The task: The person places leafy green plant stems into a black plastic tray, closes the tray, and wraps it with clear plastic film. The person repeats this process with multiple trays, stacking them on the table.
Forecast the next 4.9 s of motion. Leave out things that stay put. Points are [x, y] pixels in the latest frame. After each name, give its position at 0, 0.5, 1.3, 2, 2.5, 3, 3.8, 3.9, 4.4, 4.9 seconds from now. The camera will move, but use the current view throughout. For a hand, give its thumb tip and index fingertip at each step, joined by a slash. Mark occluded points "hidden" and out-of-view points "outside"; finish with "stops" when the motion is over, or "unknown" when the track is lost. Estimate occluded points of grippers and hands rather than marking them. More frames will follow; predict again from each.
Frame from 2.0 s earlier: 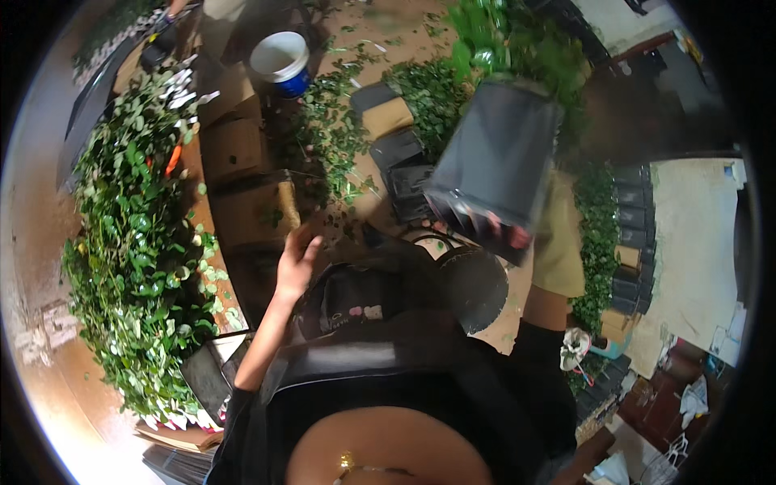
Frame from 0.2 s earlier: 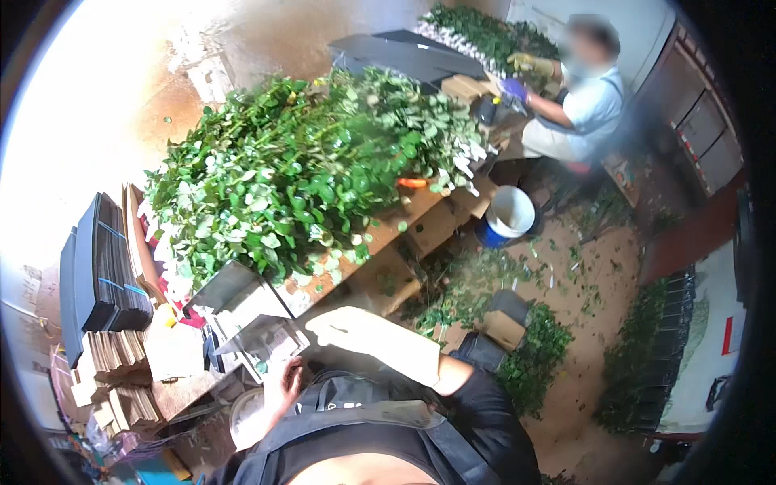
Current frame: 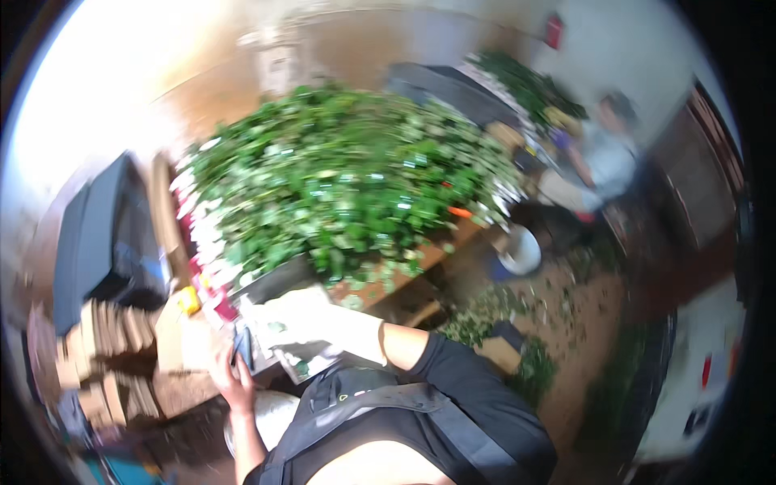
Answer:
black corrugated sheet: [69, 261] [69, 261] [70, 222] [242, 203] [213, 171] [302, 305] [311, 315] [315, 313] [303, 299] [314, 308]
left hand: [240, 356]/[232, 344] [83, 306]/[72, 300] [59, 274]/[56, 269] [249, 255]/[208, 253] [199, 277]/[211, 285] [279, 328]/[300, 358] [316, 328]/[299, 296] stops
right hand: [272, 328]/[273, 318] [284, 328]/[282, 313] [275, 329]/[268, 313] [297, 190]/[286, 165] [365, 93]/[344, 63] [294, 263]/[301, 261] [286, 281]/[287, 271] [294, 277]/[297, 271] [314, 339]/[301, 323] [373, 207]/[369, 217]

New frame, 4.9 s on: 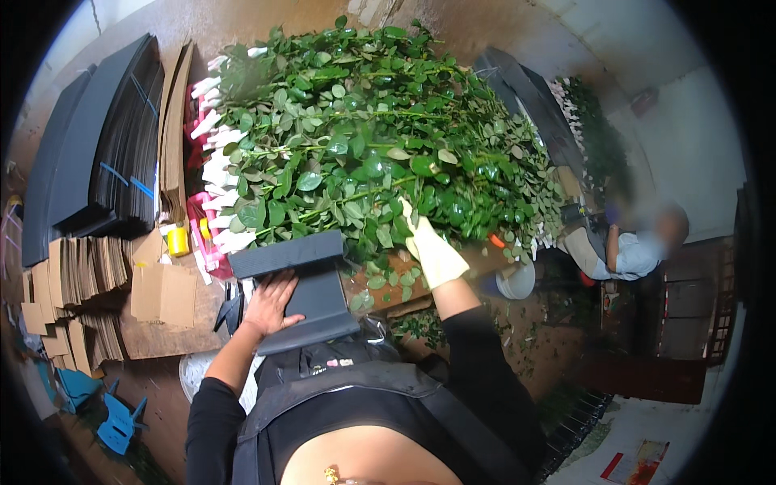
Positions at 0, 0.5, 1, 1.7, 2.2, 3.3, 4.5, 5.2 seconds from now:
black corrugated sheet: [309, 295] [306, 290] [315, 236] [318, 251] [305, 263] [300, 279] stops
small brown cardboard piece: [177, 295] [177, 295] [181, 307] [229, 310] [242, 310] [289, 311] [295, 300] [295, 300]
left hand: [304, 318]/[293, 277] [308, 317]/[297, 276] [312, 290]/[297, 257] [316, 307]/[313, 279] [308, 314]/[306, 285] [287, 321]/[285, 292] [289, 326]/[291, 308] [291, 326]/[290, 298]
right hand: [407, 204]/[396, 209] [407, 237]/[403, 245] [195, 309]/[164, 298] [244, 303]/[242, 290] [261, 299]/[257, 284] [293, 298]/[308, 300] [379, 262]/[377, 255] [386, 240]/[383, 240]

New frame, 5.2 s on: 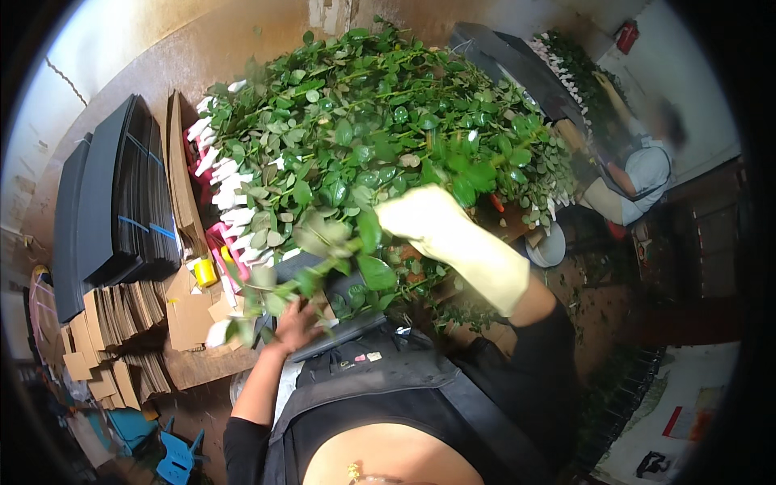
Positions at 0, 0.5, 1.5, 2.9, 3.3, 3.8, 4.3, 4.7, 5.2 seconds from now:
leafy rose stem: [352, 246] [373, 292] hidden hidden hidden hidden hidden hidden hidden
leafy rose stem: hidden [374, 211] [369, 272] hidden hidden hidden hidden hidden hidden
leafy rose stem: hidden hidden hidden [337, 175] [341, 259] [379, 269] hidden hidden hidden
leafy rose stem: hidden hidden hidden hidden hidden hidden [363, 179] [362, 173] [361, 244]
left hand: [326, 331]/[321, 305] [317, 323]/[316, 303] [317, 315]/[304, 294] [320, 311]/[320, 299] [316, 313]/[317, 306] [314, 306]/[302, 283] [315, 306]/[305, 290] [310, 299]/[303, 292] [313, 300]/[308, 295]
right hand: [390, 228]/[388, 229] [394, 216]/[391, 207] [391, 261]/[389, 258] [357, 175]/[359, 172] [381, 236]/[382, 238] [399, 254]/[404, 254] [376, 182]/[373, 170] [378, 163]/[373, 140] [391, 223]/[385, 218]

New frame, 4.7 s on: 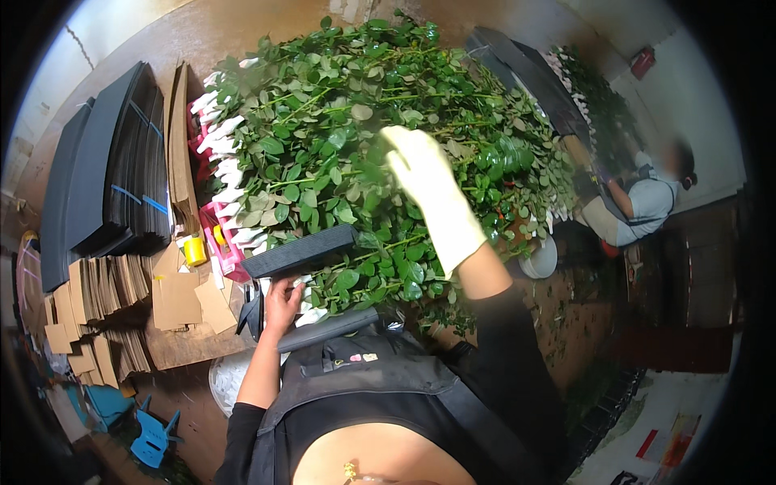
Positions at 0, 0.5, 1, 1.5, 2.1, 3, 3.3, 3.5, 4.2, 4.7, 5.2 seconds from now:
leafy rose stem: [373, 164] [363, 236] [350, 268] hidden hidden hidden hidden hidden hidden hidden hidden
white mesh bud sleeves: hidden hidden hidden [313, 295] [305, 297] [306, 306] [287, 310] [247, 301] [307, 315] [239, 389] hidden
left hand: [302, 286]/[295, 278] [305, 287]/[301, 282] [307, 286]/[305, 274] [296, 274]/[294, 280] [289, 281]/[289, 284] [307, 308]/[299, 307] [295, 305]/[294, 311] [245, 301]/[244, 307] [301, 313]/[304, 319] [269, 392]/[257, 391] [319, 320]/[294, 287]
right hand: [391, 156]/[388, 131] [397, 219]/[391, 213] [350, 282]/[345, 258] [326, 260]/[322, 240] [322, 280]/[329, 262] [334, 296]/[331, 271] [336, 297]/[331, 273] [337, 294]/[333, 272] [337, 306]/[336, 303] [338, 306]/[337, 301] [318, 302]/[321, 293]

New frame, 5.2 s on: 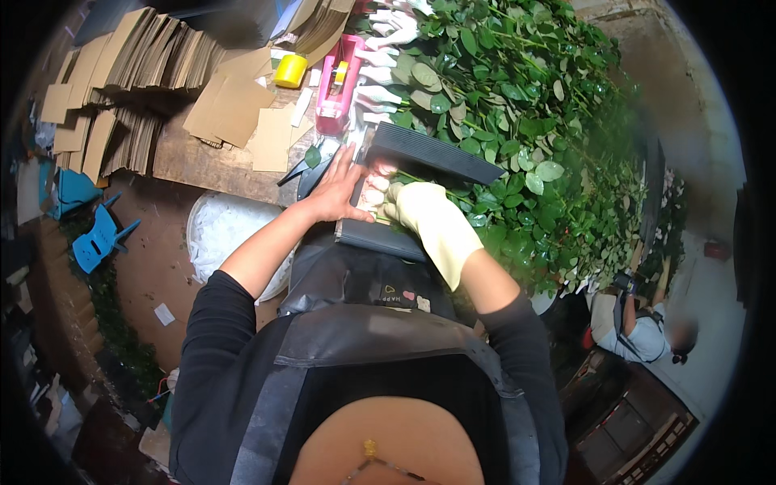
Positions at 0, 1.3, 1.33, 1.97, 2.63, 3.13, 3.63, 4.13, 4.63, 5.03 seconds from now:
black corrugated sheet: hidden hidden hidden hidden hidden outside outside [443, 118] [449, 119] [436, 127]
left hand: [368, 220]/[365, 173] [376, 191]/[374, 180] [376, 191]/[372, 174] [379, 179]/[367, 168] [376, 182]/[372, 168] [269, 31]/[254, 12] [390, 172]/[416, 163] [357, 183]/[343, 189] [392, 203]/[409, 180] [393, 217]/[398, 181]
right hand: [387, 205]/[391, 197] [401, 182]/[405, 179] [399, 182]/[403, 178] [403, 182]/[399, 170] [383, 171]/[382, 168] [431, 212]/[432, 183] [458, 183]/[424, 163] [456, 225]/[465, 228] [400, 220]/[388, 213] [401, 164]/[412, 140]

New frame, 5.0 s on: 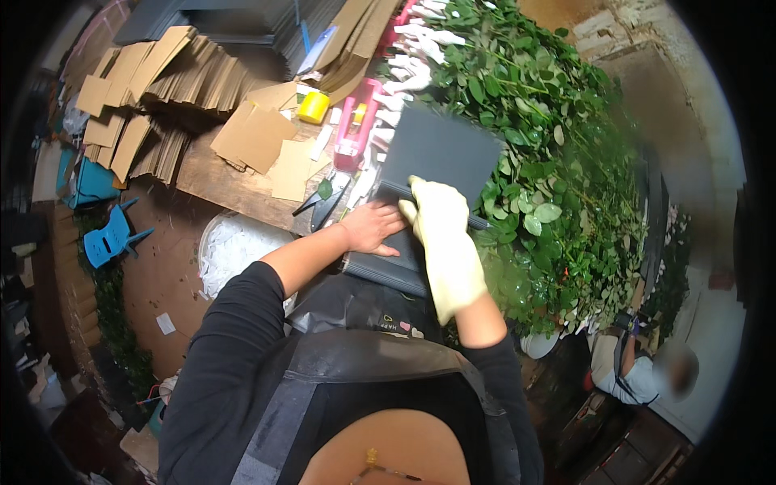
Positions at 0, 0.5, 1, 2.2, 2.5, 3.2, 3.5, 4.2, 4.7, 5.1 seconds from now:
small brown cardboard piece: [291, 170] [294, 180] [331, 201] [382, 226] stops
black corrugated sheet: [434, 170] [423, 164] [412, 167] [539, 207] stops
leafy rose stem: hidden hidden hidden hidden hidden [566, 108] [482, 211] [431, 267] hidden hidden
leafy rose stem: hidden hidden hidden hidden hidden hidden hidden [522, 88] [497, 214] [458, 266]
left hand: [397, 253]/[403, 219] [410, 243]/[421, 208] [405, 248]/[418, 214] [372, 253]/[389, 209] [368, 253]/[382, 209] [372, 247]/[390, 218] [376, 255]/[389, 218] [363, 254]/[381, 244] [369, 260]/[384, 232] [374, 261]/[387, 236]
right hand: [406, 203]/[416, 181] [289, 169]/[284, 158] [351, 212]/[339, 189] [406, 254]/[408, 251] [487, 188]/[481, 181] [585, 170]/[587, 147] [535, 238]/[525, 221] [535, 90]/[535, 75] [536, 222]/[531, 221] [491, 260]/[492, 262]

